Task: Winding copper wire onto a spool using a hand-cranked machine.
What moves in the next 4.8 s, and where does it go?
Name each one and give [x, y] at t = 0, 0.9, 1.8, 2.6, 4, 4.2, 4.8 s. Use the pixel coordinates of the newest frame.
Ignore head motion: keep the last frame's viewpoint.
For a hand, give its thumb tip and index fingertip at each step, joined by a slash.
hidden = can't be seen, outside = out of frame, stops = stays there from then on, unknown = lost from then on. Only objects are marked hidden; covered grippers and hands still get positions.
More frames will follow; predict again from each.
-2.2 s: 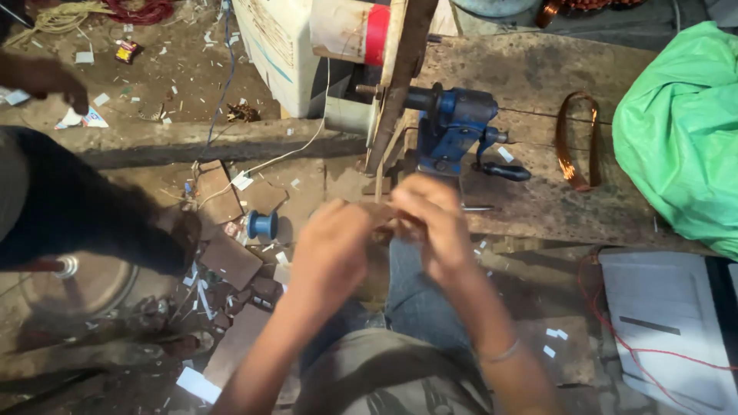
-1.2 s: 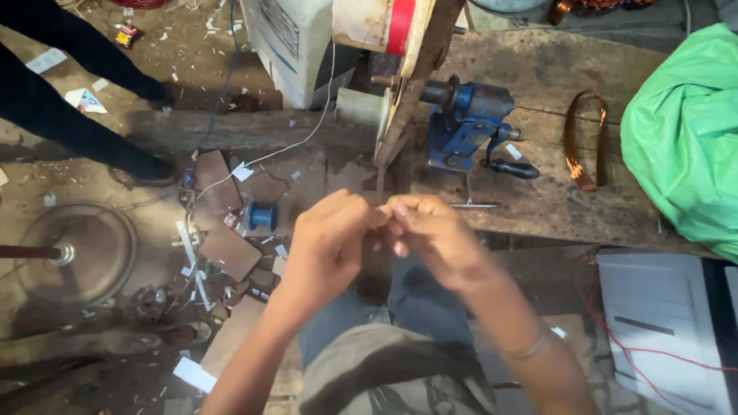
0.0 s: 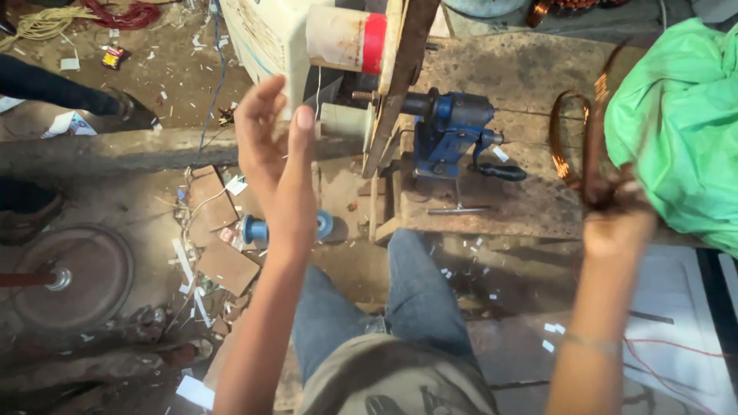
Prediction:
copper wire coil: [604, 129] [534, 179] stops
wooden winding frame with two spools: [392, 86] [363, 122] [365, 156] [381, 130] [375, 114] [386, 90] [341, 134]
blue winder crank with black handle: [502, 172] [479, 189] [546, 175] [496, 112] [509, 96] [492, 157] [540, 176]
left hand: [304, 117]/[278, 86] [341, 248]/[350, 265] [344, 254]/[353, 269] stops
right hand: [621, 194]/[624, 186] [482, 201]/[482, 187] [564, 173]/[552, 152] [500, 116]/[496, 107] [509, 104]/[507, 82] [486, 152]/[491, 145] [556, 173]/[549, 157]

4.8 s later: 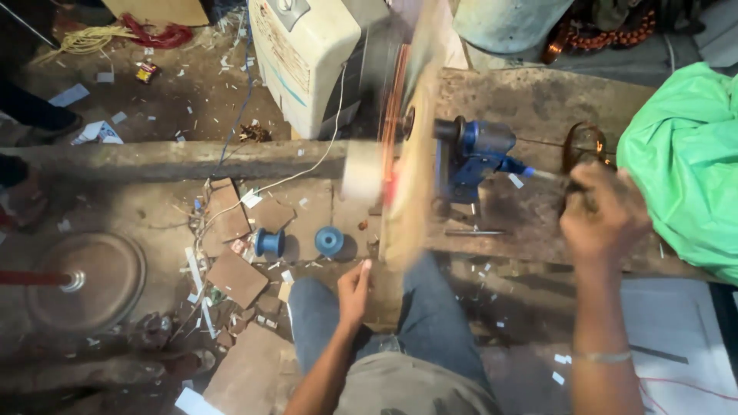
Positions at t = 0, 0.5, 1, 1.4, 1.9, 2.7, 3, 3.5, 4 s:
wooden winding frame with two spools: [415, 133] [418, 144] [418, 105] [415, 128] [419, 138] [418, 126] [419, 134] [415, 130] [423, 126]
blue winder crank with black handle: [579, 187] [527, 130] [536, 225] [589, 124] [509, 180] [567, 105] [519, 170] [572, 213] [529, 122]
right hand: [583, 192]/[577, 176] [518, 135]/[523, 122] [534, 234]/[532, 215] [588, 135]/[583, 118] [496, 179]/[514, 175] [566, 118]/[563, 102] [502, 165]/[509, 152] [571, 215]/[566, 199] [530, 129]/[531, 112]

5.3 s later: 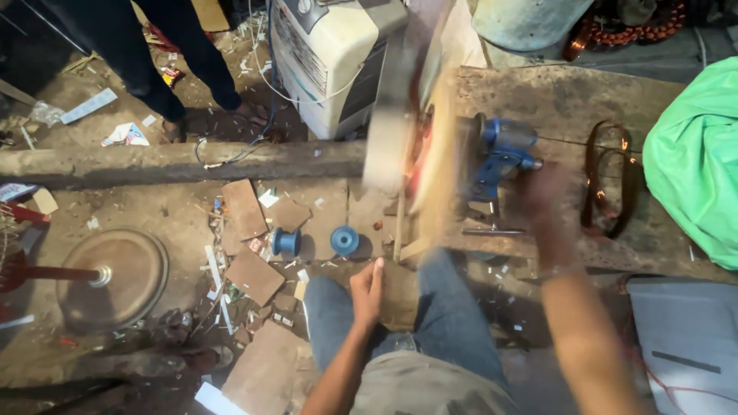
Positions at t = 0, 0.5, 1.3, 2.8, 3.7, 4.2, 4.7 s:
wooden winding frame with two spools: [436, 141] [435, 147] [430, 126] [424, 133] [422, 139] stops
blue winder crank with black handle: [535, 173] [591, 206] [531, 219] [598, 163] [554, 229] [560, 110] [530, 229]
right hand: [523, 167]/[528, 163] [596, 210]/[588, 192] [514, 220]/[518, 205] [600, 171]/[594, 153] [560, 230]/[551, 213] [556, 122]/[550, 101] [528, 240]/[525, 216]

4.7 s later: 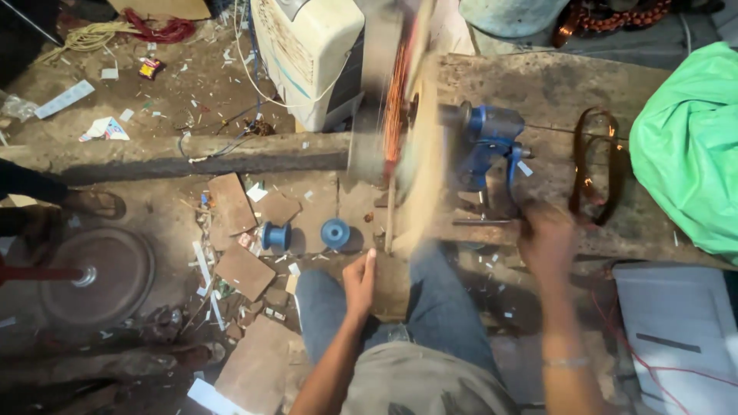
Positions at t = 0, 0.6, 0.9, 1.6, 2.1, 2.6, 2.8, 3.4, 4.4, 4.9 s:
copper wire coil: [395, 104] [395, 104] [395, 104] [395, 104] [395, 104] [395, 104] [395, 104] [401, 124] [418, 91] [420, 92]
wooden winding frame with two spools: [421, 127] [425, 110] [422, 119] [429, 110] [421, 119] [426, 109] [426, 109] [430, 111] [438, 88] [440, 87]
blue winder crank with black handle: [528, 213] [561, 89] [517, 163] [583, 96] [518, 167] [513, 167] hidden hidden [551, 167] [551, 167]
left hand: [372, 252]/[372, 272] [374, 251]/[372, 270] [374, 252]/[371, 271] [377, 250]/[371, 274] [373, 245]/[365, 267] [393, 218]/[393, 235] [400, 240]/[393, 256] [392, 147]/[415, 82] [412, 74]/[420, 61] [414, 76]/[420, 64]
right hand: [526, 224]/[523, 200] [562, 100]/[555, 79] [508, 168]/[516, 165] [589, 113]/[580, 81] [504, 166]/[508, 163] [518, 172]/[518, 159] [502, 66]/[506, 39] [489, 100]/[500, 83] [408, 174]/[423, 156] [451, 163]/[448, 149]

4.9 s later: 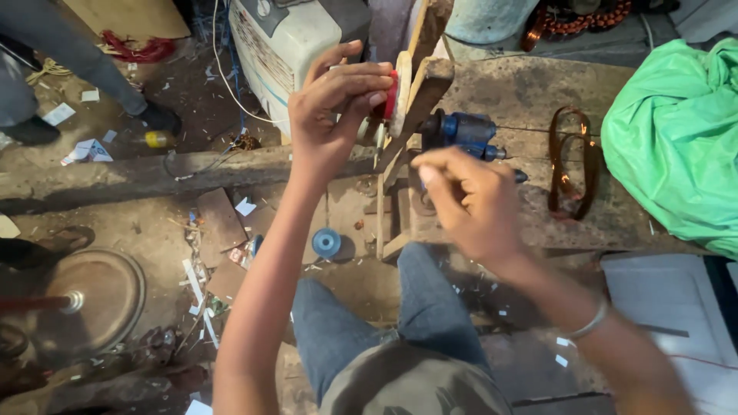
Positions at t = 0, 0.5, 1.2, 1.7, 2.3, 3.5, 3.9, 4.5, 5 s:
wooden winding frame with two spools: [409, 98] hidden hidden hidden hidden [407, 112] [412, 82] stops
left hand: [381, 90]/[385, 79] [374, 116]/[382, 91] [356, 81]/[361, 54] [342, 107]/[354, 71] [338, 97]/[347, 76] [346, 115]/[344, 106] [404, 143]/[369, 134] [363, 137]/[346, 119] [384, 249]/[384, 234]
right hand: [422, 171]/[419, 157] [378, 76]/[354, 75] [356, 96]/[354, 41] [363, 82]/[369, 58] [360, 85]/[355, 64] [431, 191]/[455, 188] [504, 264]/[492, 270] [457, 365]/[445, 359] [512, 165]/[518, 152]

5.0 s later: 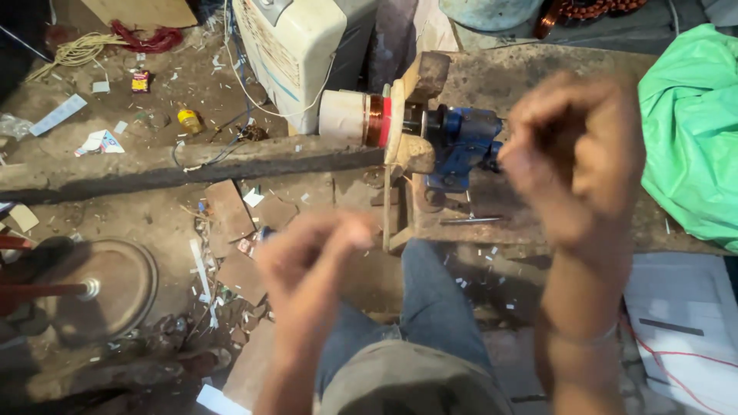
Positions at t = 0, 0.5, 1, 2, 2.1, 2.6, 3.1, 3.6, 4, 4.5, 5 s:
copper wire coil: [375, 120] [375, 120] [375, 120] [385, 50] [394, 44] [365, 73] [337, 85] [367, 158] [405, 249] [342, 218] [409, 256]
left hand: [381, 245]/[381, 230] [336, 181]/[342, 176] [350, 132]/[352, 137] outside/[359, 22] outside/[393, 28] outside/[372, 23] outside/[323, 14] [345, 160]/[348, 198] [398, 228]/[393, 228] [387, 249]/[394, 232] [392, 221]/[396, 218]
right hand: [510, 160]/[518, 145] [488, 100]/[499, 97] [438, 142]/[438, 152] [384, 167]/[381, 131] [388, 155]/[372, 145] [372, 145]/[354, 132] [344, 149]/[339, 140] [376, 217]/[368, 215] [429, 227]/[419, 215] [424, 225]/[411, 211] [416, 204]/[418, 208]

